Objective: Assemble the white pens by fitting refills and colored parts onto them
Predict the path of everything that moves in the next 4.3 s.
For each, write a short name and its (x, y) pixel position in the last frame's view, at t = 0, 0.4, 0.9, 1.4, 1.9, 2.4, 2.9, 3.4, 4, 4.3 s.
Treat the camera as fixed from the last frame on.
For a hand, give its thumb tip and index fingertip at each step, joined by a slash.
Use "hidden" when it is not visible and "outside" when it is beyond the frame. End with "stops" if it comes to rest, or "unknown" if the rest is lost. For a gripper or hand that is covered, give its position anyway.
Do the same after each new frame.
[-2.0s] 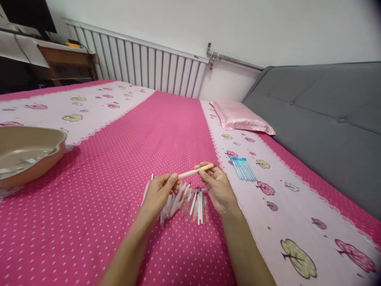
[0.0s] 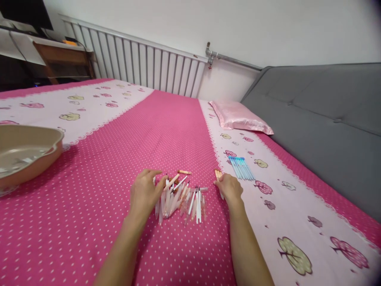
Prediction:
peach pen: (218, 178) (218, 177) (195, 168) (195, 168) (193, 171) (192, 168) (189, 168) (171, 174) (170, 177) (161, 171)
left hand: (165, 176)/(162, 173) (166, 175)/(163, 173) (197, 191)/(192, 176) (187, 185)/(190, 178) (182, 179)/(186, 194) (177, 174)/(178, 184) (184, 180)/(177, 174) (165, 170)/(164, 188) (169, 173)/(159, 188) (160, 172)/(155, 180)
right hand: (217, 180)/(221, 179) (218, 181)/(222, 180) (197, 171)/(199, 171) (196, 167)/(197, 169) (197, 169)/(193, 167) (199, 168)/(194, 163) (198, 168)/(194, 164) (213, 161)/(209, 158) (194, 180)/(201, 192) (212, 179)/(215, 181)

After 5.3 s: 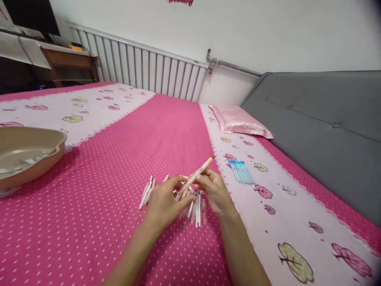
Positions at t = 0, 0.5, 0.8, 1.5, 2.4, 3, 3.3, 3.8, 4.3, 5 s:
peach pen: (196, 175) (196, 174) (195, 175) (192, 173) (190, 171) (167, 181) (162, 178) hidden hidden hidden
peach pen: hidden hidden hidden hidden hidden hidden (223, 185) (221, 180) (213, 174) (195, 173)
left hand: (193, 194)/(187, 181) (184, 186)/(184, 185) (183, 183)/(185, 198) (177, 179)/(178, 186) (169, 173)/(171, 192) (168, 176)/(158, 195) (159, 173)/(151, 193) (172, 182)/(166, 184) (178, 182)/(174, 180) (184, 185)/(185, 185)
right hand: (196, 174)/(197, 173) (199, 168)/(198, 174) (199, 169)/(197, 172) (197, 170)/(195, 167) (200, 169)/(198, 166) (202, 168)/(203, 182) (196, 178)/(201, 192) (218, 182)/(221, 182) (211, 174)/(211, 174) (196, 170)/(196, 172)

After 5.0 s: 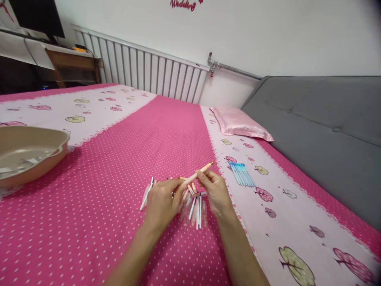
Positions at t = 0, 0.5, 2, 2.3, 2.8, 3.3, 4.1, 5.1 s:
peach pen: (196, 175) (191, 176) (170, 179) (169, 175) hidden hidden hidden hidden
bunch of blue pens: (242, 175) (242, 175) (242, 175) (242, 175) (239, 168) (238, 168) (193, 173) (183, 181)
left hand: (185, 186)/(187, 186) (185, 186)/(181, 179) (169, 178)/(159, 197) (167, 176)/(159, 193) (172, 180)/(164, 177) (167, 178)/(161, 177) (156, 178)/(153, 177) (171, 182)/(173, 178)
right hand: (198, 172)/(197, 174) (199, 172)/(195, 169) (202, 177)/(210, 187) (200, 182)/(207, 192) (228, 174)/(244, 172) (237, 178)/(248, 175) (220, 170)/(210, 170) (217, 185)/(213, 180)

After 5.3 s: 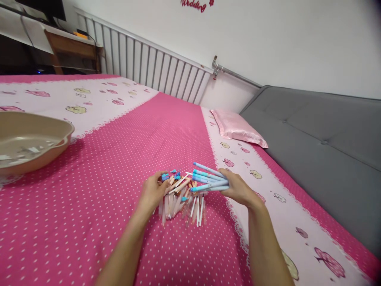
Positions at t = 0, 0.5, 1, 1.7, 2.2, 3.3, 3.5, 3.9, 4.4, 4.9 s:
bunch of blue pens: (210, 180) (218, 179) (220, 184) (224, 185) stops
pale blue pen with dark blue tip: hidden hidden hidden (207, 186) (195, 175) (182, 176) (180, 174) (182, 176) (181, 174) (196, 176)
left hand: (173, 179)/(172, 174) (185, 187)/(184, 177) (179, 182)/(177, 174) (181, 182)/(179, 176) (193, 181)/(192, 173) (185, 173)/(187, 175) (182, 172)/(184, 172) (182, 172)/(182, 176) (182, 173)/(179, 171) (171, 168)/(167, 169)
right hand: (224, 190)/(221, 184) (211, 192)/(213, 187) (210, 191)/(215, 186) (211, 195)/(210, 195) (200, 188)/(196, 184) (194, 181)/(184, 195) (190, 186)/(188, 185) (193, 185)/(197, 182) (198, 180)/(193, 182) (203, 181)/(203, 176)

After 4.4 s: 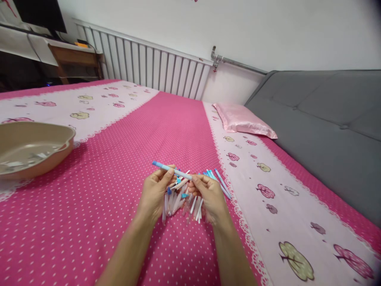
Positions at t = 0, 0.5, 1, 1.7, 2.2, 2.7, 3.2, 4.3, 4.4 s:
pale blue pen with dark blue tip: (174, 171) (190, 172) (198, 172) (190, 183) hidden hidden hidden hidden hidden
pale blue pen with turquoise cap: hidden hidden hidden (209, 183) (186, 171) (178, 172) (173, 169) (190, 175) (193, 176)
left hand: (176, 170)/(174, 168) (165, 165)/(163, 166) (166, 172)/(165, 174) (166, 175)/(162, 173) (186, 177)/(189, 175) (183, 175)/(186, 174) (175, 170)/(177, 167) (159, 163)/(160, 161) (157, 163)/(157, 161)
right hand: (192, 176)/(190, 178) (199, 176)/(200, 172) (201, 174)/(202, 171) (216, 196)/(216, 190) (195, 186)/(187, 184) (187, 188)/(181, 184) (187, 181)/(184, 181) (195, 182)/(196, 178) (199, 181)/(200, 178)

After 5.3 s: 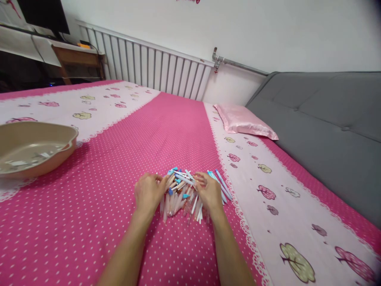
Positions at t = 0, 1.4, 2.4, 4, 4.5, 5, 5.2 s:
pale blue pen with blue cap: hidden (183, 183) (177, 173) (182, 177) stops
left hand: (167, 176)/(162, 182) (184, 178)/(189, 174) (175, 170)/(176, 167) unknown
right hand: (198, 182)/(196, 173) (190, 196)/(186, 191) (187, 186)/(193, 181) (193, 181)/(193, 173) (221, 193)/(219, 189) (220, 191)/(220, 187) (217, 191)/(218, 187)

